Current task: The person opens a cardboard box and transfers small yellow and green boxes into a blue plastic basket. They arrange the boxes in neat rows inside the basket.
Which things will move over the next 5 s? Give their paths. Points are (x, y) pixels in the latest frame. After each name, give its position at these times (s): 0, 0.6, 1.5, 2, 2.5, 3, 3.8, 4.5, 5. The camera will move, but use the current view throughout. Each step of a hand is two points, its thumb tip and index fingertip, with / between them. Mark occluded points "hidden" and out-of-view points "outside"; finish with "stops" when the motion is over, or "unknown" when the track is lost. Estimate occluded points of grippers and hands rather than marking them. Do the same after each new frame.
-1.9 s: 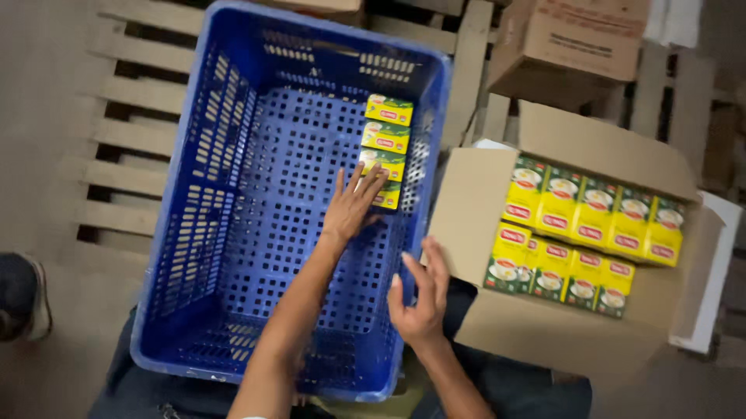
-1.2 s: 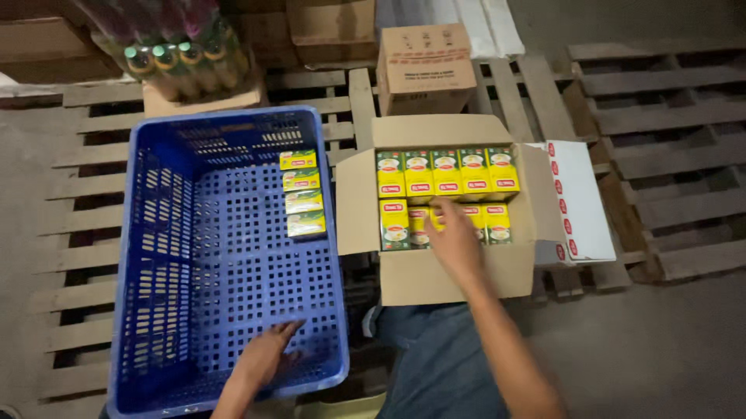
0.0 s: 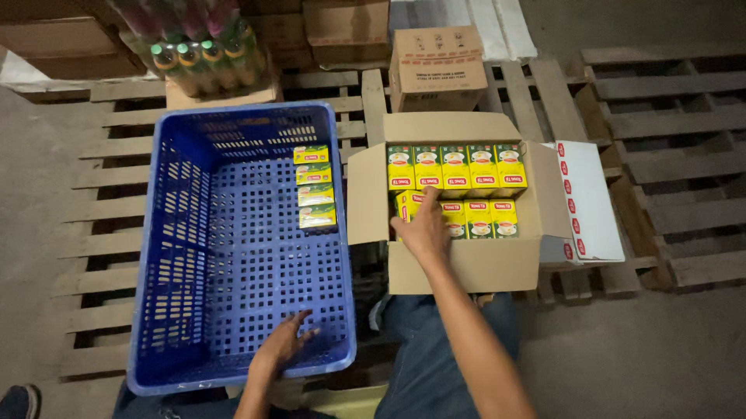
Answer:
yellow and green tea box: (407, 207) (398, 209) (298, 279) (313, 258) (323, 241) stops
left hand: (315, 331)/(313, 311) (312, 315)/(306, 296) (283, 285)/(266, 271) (303, 252)/(284, 245) (307, 233)/(301, 230) (319, 260)/(310, 216) (328, 262)/(312, 220) (312, 310)/(307, 276) unknown
right hand: (397, 220)/(425, 194) (412, 202)/(436, 195) (316, 268)/(319, 253) (314, 225)/(314, 204) (316, 220)/(321, 199) (320, 221)/(323, 199) (320, 238)/(305, 226) (509, 201)/(516, 157) (516, 198)/(518, 148)

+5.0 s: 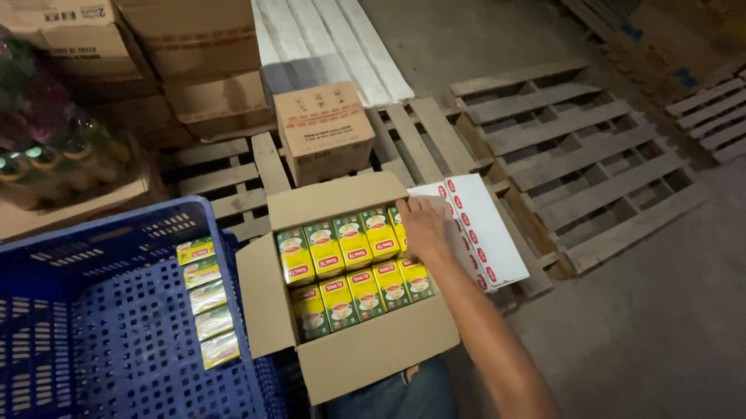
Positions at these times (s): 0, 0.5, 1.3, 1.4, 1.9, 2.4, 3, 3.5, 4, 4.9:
yellow and green tea box: (400, 228) (405, 233) (298, 308) (262, 344) outside (185, 408) (232, 372) stops
right hand: (411, 251)/(399, 203) (412, 264)/(407, 206) (297, 344)/(302, 288) (257, 379)/(256, 331) outside (183, 368)/(189, 328) (184, 340)/(205, 297) (187, 338)/(205, 299) (187, 337)/(205, 300) (203, 365)/(191, 346)

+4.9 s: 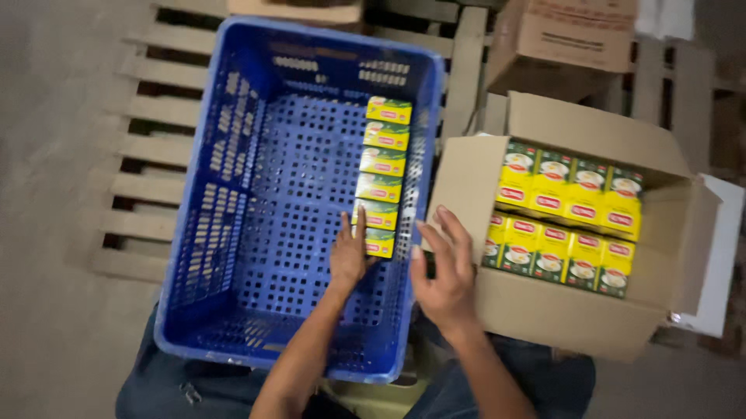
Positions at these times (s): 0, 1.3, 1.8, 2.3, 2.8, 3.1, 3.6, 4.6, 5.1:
yellow and green tea box: (622, 201) (654, 233) (585, 211) (359, 275) (355, 269) (359, 285) (375, 266) (373, 272) (373, 272)
left hand: (376, 260)/(359, 207) (340, 271)/(320, 250) (339, 271)/(334, 251) (327, 267)/(330, 243) (345, 268)/(335, 249) (354, 282)/(342, 273) (366, 260)/(353, 242) (374, 264)/(377, 239) (372, 273)/(384, 240)
right hand: (420, 247)/(420, 224) (625, 228)/(670, 211) (611, 223)/(632, 191) (375, 288)/(377, 254) (382, 254)/(381, 229) (390, 230)/(391, 211) (395, 228)/(394, 215) (392, 231)/(388, 225) (462, 276)/(458, 265)

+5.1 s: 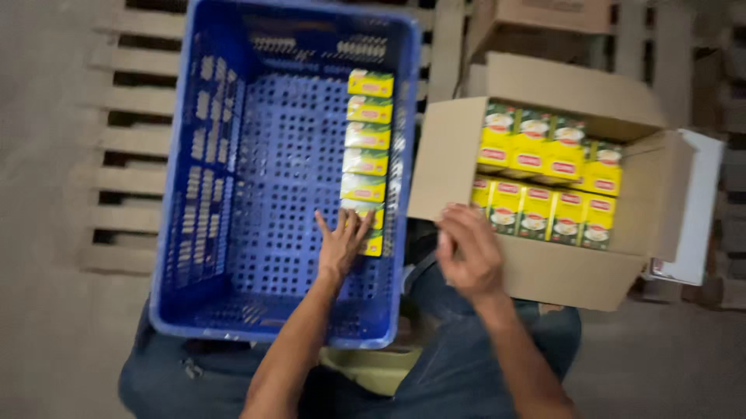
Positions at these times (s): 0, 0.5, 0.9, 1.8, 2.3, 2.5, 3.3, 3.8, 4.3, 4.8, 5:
yellow and green tea box: (567, 148) (560, 146) (573, 155) (436, 207) (340, 254) (341, 263) (350, 275) (322, 245) (350, 280) stops
left hand: (364, 246)/(373, 212) (364, 259)/(381, 213) (331, 260)/(311, 211) (326, 266)/(313, 234) (334, 259)/(321, 226) (332, 262)/(315, 244) (338, 280)/(331, 257) (305, 236)/(305, 240) (343, 273)/(334, 276) (346, 278)/(329, 258) (344, 286)/(327, 245)
right hand: (444, 231)/(440, 221) (559, 142)/(601, 123) (571, 146)/(611, 126) (446, 227)/(480, 197) (353, 256)/(361, 228) (357, 231)/(364, 208) (362, 231)/(361, 223) (369, 211)/(366, 200) (373, 210)/(368, 199) (376, 207)/(371, 200) (379, 207)/(372, 201)

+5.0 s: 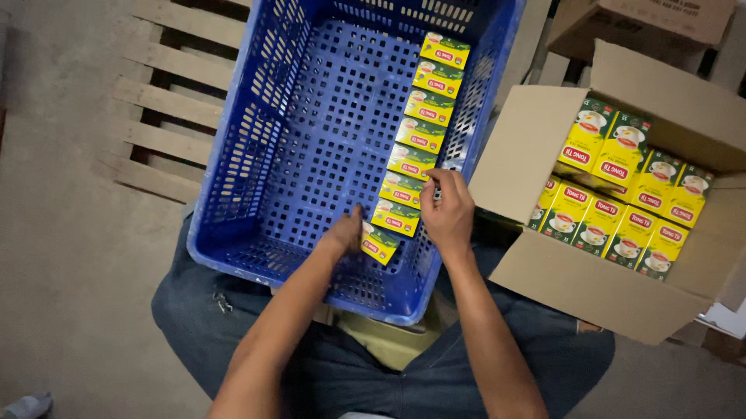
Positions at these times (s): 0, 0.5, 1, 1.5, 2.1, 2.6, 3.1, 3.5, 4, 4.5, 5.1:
yellow and green tea box: (621, 149) (621, 149) (621, 149) (621, 149) (621, 149) (621, 149) (620, 153) (613, 156) (658, 189) (569, 192) (378, 227)
left hand: (367, 252)/(357, 209) (371, 256)/(375, 199) (371, 245)/(388, 196) (373, 251)/(383, 195) (375, 252)/(382, 198) (376, 255)/(390, 201) (381, 261)/(407, 201) (367, 229)/(326, 151) (338, 245)/(331, 206) (342, 236)/(342, 202) (349, 227)/(344, 184)
right hand: (434, 181)/(428, 173) (438, 179)/(435, 172) (443, 181)/(443, 171) (438, 180)/(441, 172) (436, 179)/(437, 172) (427, 196)/(423, 186) (621, 170)/(656, 156) (614, 152)/(655, 144) (663, 194)/(708, 182) (586, 215)/(632, 164) (392, 228)/(395, 201)

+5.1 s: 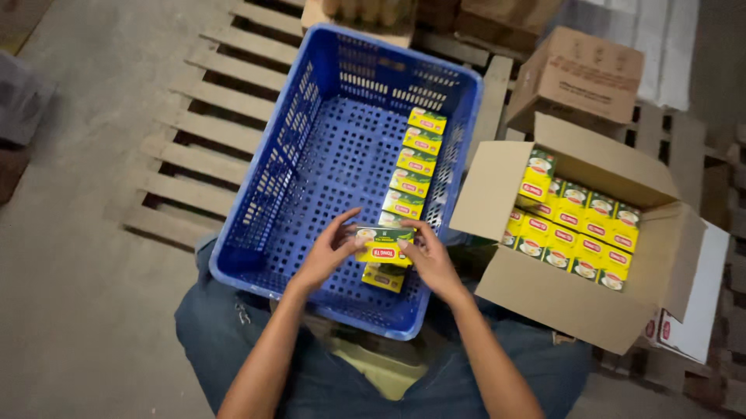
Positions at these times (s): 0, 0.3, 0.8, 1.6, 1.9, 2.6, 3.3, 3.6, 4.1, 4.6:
yellow and green tea box: (384, 246) (376, 251) (344, 284) (345, 283) (346, 284) (347, 284) (348, 293) stops
left hand: (361, 241)/(356, 209) (363, 250)/(352, 212) (339, 277)/(331, 251) (338, 273)/(333, 256) (340, 273)/(335, 254) (342, 276)/(345, 255) (343, 289)/(345, 273) (341, 282)/(344, 270) (340, 281)/(341, 274) (335, 298)/(342, 272)
right hand: (397, 242)/(398, 221) (394, 241)/(400, 221) (387, 265)/(382, 249) (378, 280)/(395, 280) (378, 275)/(392, 271) (380, 279)/(394, 272) (398, 258)/(387, 258) (401, 253)/(386, 244) (397, 250)/(385, 238) (393, 249)/(385, 238)

